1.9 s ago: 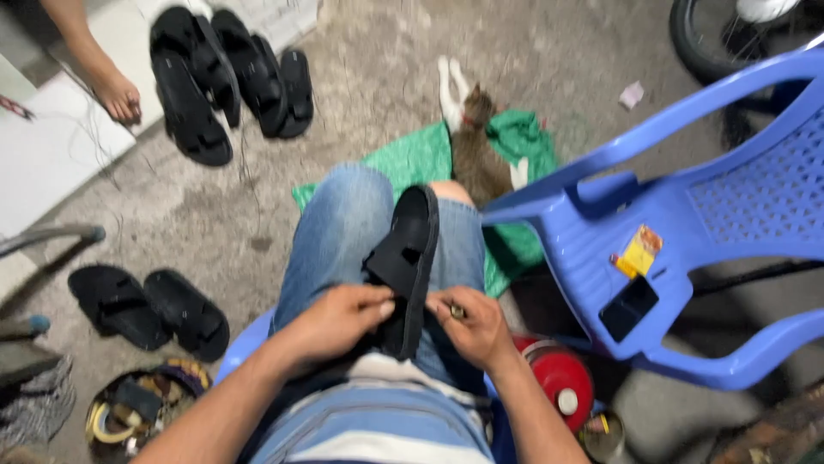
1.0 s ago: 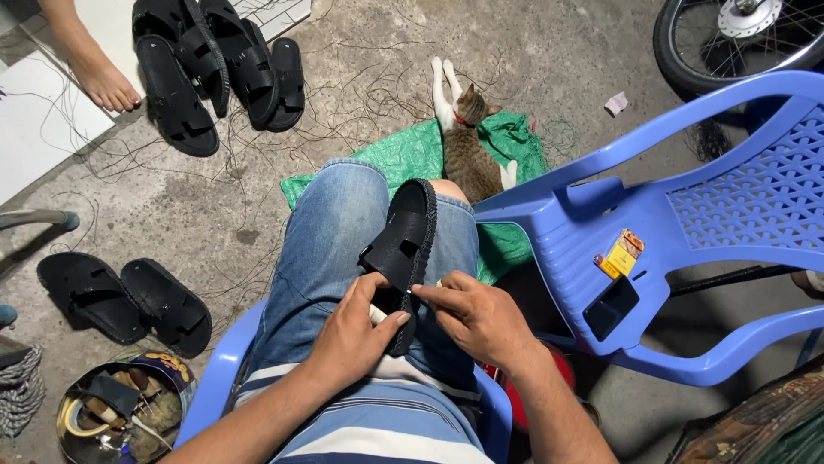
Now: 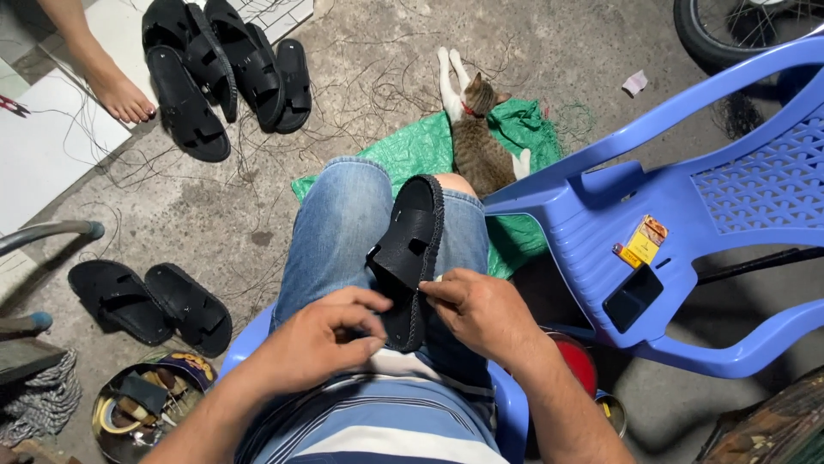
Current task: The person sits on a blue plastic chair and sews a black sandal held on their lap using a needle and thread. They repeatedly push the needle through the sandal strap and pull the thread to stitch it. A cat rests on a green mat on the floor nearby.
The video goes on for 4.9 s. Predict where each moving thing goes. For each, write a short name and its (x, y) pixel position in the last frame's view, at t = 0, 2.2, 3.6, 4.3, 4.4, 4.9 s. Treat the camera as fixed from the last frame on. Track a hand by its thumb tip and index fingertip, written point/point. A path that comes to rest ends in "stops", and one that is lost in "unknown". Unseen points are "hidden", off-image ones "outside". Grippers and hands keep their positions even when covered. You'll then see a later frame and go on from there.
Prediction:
sewing needle awl with wooden handle: (436, 280) (674, 285) hidden (448, 276) stops
left hand: (378, 345)/(380, 347) (387, 320)/(397, 301) (220, 269)/(222, 288) (411, 316)/(400, 271) (410, 314)/(401, 272) (420, 307)/(416, 276)
right hand: (432, 299)/(422, 284) (672, 272)/(668, 268) (482, 332)/(466, 308) (449, 301)/(429, 281) stops

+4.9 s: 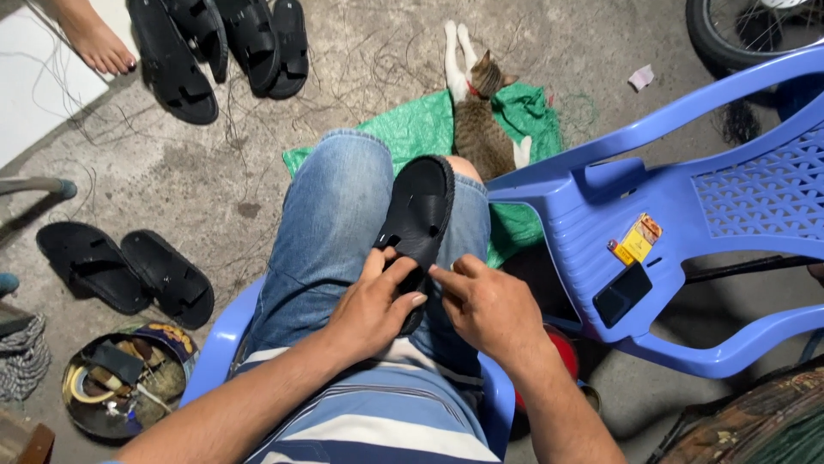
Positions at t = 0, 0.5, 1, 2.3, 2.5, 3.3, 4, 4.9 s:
sewing needle awl with wooden handle: (449, 266) (447, 265) (442, 265) (485, 302) (461, 289) (464, 286) (467, 283) (459, 270)
left hand: (419, 297)/(417, 264) (418, 299)/(419, 267) (388, 314)/(392, 313) (423, 285)/(426, 280) (417, 276)/(422, 267) (406, 304)/(408, 294) (375, 362)/(392, 372) (287, 264)/(289, 242)
right hand: (450, 294)/(430, 274) (440, 284)/(431, 269) (437, 287)/(427, 269) (463, 318)/(455, 269) (428, 287)/(424, 285) unknown

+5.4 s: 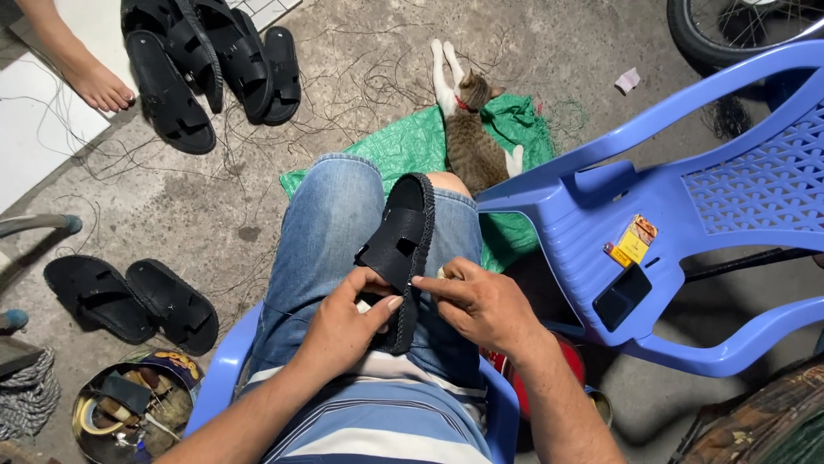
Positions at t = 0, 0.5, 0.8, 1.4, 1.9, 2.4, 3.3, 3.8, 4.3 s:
sewing needle awl with wooden handle: (439, 275) (438, 272) (438, 277) (430, 273) (431, 274) (468, 279) (446, 272) (759, 312) (448, 299)
left hand: (396, 301)/(389, 284) (397, 296)/(393, 286) (402, 296)/(401, 285) (370, 328)/(374, 329) (381, 294)/(376, 284) (380, 302)/(408, 279) (407, 319)/(409, 310) (389, 322)/(395, 314) (373, 335)/(382, 336)
right hand: (443, 300)/(419, 283) (441, 296)/(417, 279) (432, 300)/(418, 286) (427, 296)/(414, 280) (428, 296)/(413, 285) (465, 311)/(439, 286) (427, 295)/(440, 294) (801, 278)/(787, 288) (423, 296)/(422, 294)

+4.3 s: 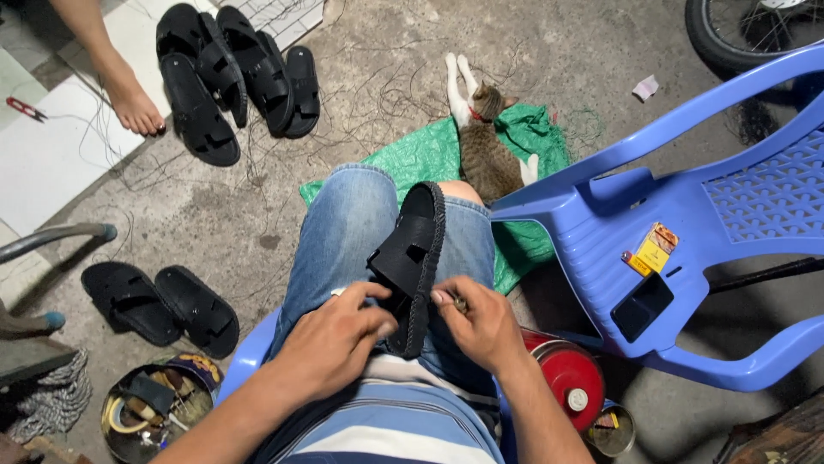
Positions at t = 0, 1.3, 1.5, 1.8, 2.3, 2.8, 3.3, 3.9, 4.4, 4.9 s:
sewing needle awl with wooden handle: (457, 302) (452, 285) (452, 282) (452, 285) (441, 273) (442, 276) (442, 280) (493, 312) (494, 298) (487, 300)
left hand: (382, 335)/(392, 337) (387, 310)/(392, 282) (407, 303)/(402, 288) (417, 300)/(417, 296) (417, 293)/(417, 291) (394, 312)/(406, 306) (395, 316)/(410, 293) (429, 301)/(434, 294) (408, 320)/(414, 309) (385, 309)/(384, 285)
right hand: (432, 299)/(431, 297) (449, 310)/(433, 291) (449, 304)/(431, 287) (452, 307)/(432, 288) (435, 289)/(428, 283) (440, 300)/(427, 283) (437, 306)/(424, 283) (464, 320)/(455, 276) (486, 297)/(488, 303) (525, 303)/(526, 282)

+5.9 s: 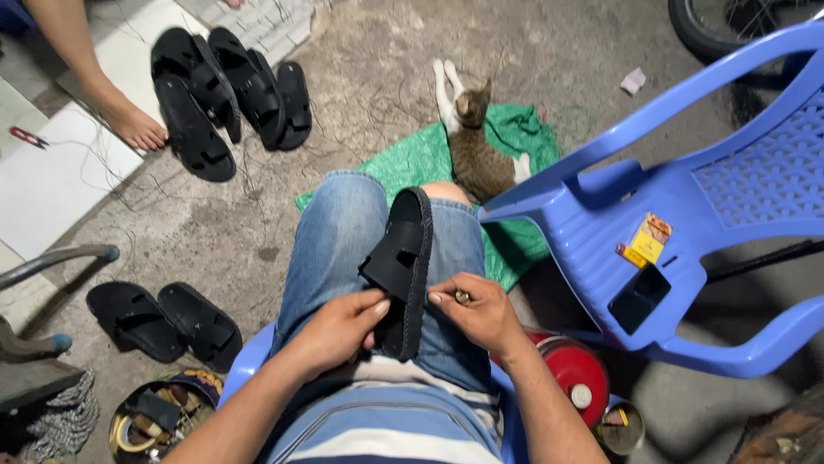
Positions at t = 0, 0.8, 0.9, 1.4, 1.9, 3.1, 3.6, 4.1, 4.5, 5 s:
black sandal: (402, 269) (396, 261) (395, 260) (396, 261) (393, 260) (394, 258) (389, 257) (394, 259) (393, 261) (390, 269)
sewing needle awl with wooden handle: (460, 296) (436, 274) (436, 274) (427, 273) (424, 272) (443, 292) (658, 258) (438, 279) (448, 288) (444, 302)
left hand: (378, 303)/(390, 307) (391, 310)/(387, 290) (395, 308)/(391, 294) (381, 311)/(384, 305) (374, 302)/(376, 292) (396, 293)/(400, 286) (386, 316)/(390, 309) (368, 316)/(376, 315) (396, 320)/(380, 286) (369, 307)/(384, 295)
right hand: (432, 294)/(431, 290) (445, 302)/(412, 280) (445, 301)/(411, 279) (421, 296)/(409, 283) (422, 293)/(406, 279) (416, 294)/(415, 296) (658, 242)/(664, 262) (431, 291)/(431, 279) (425, 284)/(423, 282) (416, 295)/(415, 293)

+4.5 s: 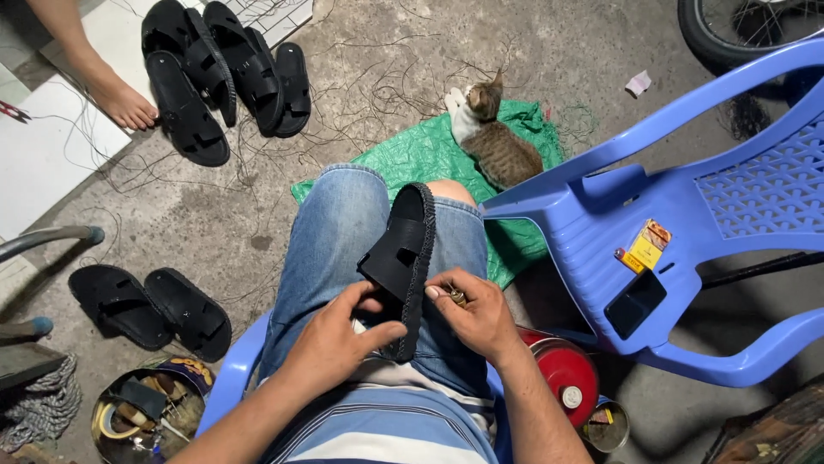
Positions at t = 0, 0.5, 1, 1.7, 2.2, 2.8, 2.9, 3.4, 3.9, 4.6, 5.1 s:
sewing needle awl with wooden handle: (455, 295) (451, 310) hidden hidden (437, 275) (434, 277) (432, 276) (434, 280) (435, 278) (446, 278) (453, 278)
left hand: (400, 327)/(383, 288) (371, 310)/(386, 297) (320, 300)/(326, 275) (409, 298)/(408, 295) (395, 304)/(399, 300) (374, 303)/(377, 292) (375, 300)/(363, 288) (372, 311)/(378, 291) (396, 306)/(391, 306) (428, 316)/(431, 288) (410, 320)/(412, 311)
right hand: (431, 290)/(429, 288) (422, 301)/(420, 299) (460, 318)/(446, 288) (441, 301)/(423, 286) (428, 294)/(424, 286) (430, 299)/(418, 286) (428, 299)/(417, 286) (424, 302)/(415, 286) (425, 298)/(417, 285) (483, 311)/(457, 281) (433, 300)/(434, 295)

